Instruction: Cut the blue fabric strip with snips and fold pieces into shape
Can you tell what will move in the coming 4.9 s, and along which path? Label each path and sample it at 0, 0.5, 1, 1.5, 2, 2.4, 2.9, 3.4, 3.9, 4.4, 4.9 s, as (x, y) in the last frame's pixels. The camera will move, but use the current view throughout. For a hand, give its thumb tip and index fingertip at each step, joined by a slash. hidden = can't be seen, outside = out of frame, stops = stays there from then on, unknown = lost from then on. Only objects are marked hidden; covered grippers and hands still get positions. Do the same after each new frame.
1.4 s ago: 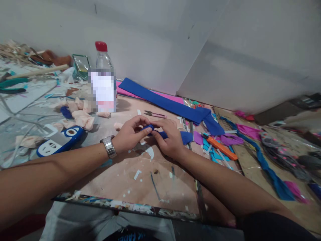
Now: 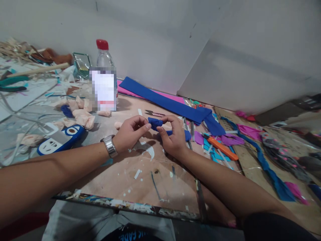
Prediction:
short blue fabric piece: (158, 125) (157, 125) (163, 132) (163, 132) (162, 131) (163, 131) (163, 132) (164, 132) (160, 131) (149, 127) (162, 133)
left hand: (152, 123)/(146, 127) (148, 123)/(144, 125) (152, 129)/(149, 121) (153, 128)/(150, 123) (150, 125)/(150, 121) (150, 123)/(150, 123) (150, 124)/(150, 124) (153, 128)/(153, 126) (148, 122)/(147, 120) (146, 118)/(145, 118) (152, 126)/(150, 123)
right hand: (158, 126)/(160, 121) (158, 126)/(159, 122) (152, 130)/(150, 125) (151, 130)/(152, 126) (150, 130)/(153, 126) (151, 130)/(153, 126) (154, 129)/(154, 129) (155, 128)/(155, 129) (153, 129)/(152, 121) (156, 135)/(144, 127) (155, 128)/(153, 126)

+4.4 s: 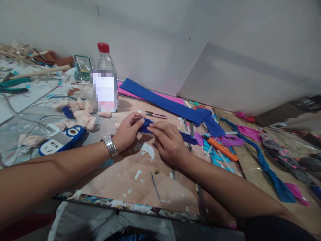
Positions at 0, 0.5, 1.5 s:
short blue fabric piece: (149, 128) (161, 134) (161, 133)
left hand: (146, 119)/(145, 119) (152, 127)/(150, 123) (154, 130)/(152, 125)
right hand: (156, 136)/(145, 128) (155, 129)/(153, 127) (153, 129)/(154, 128)

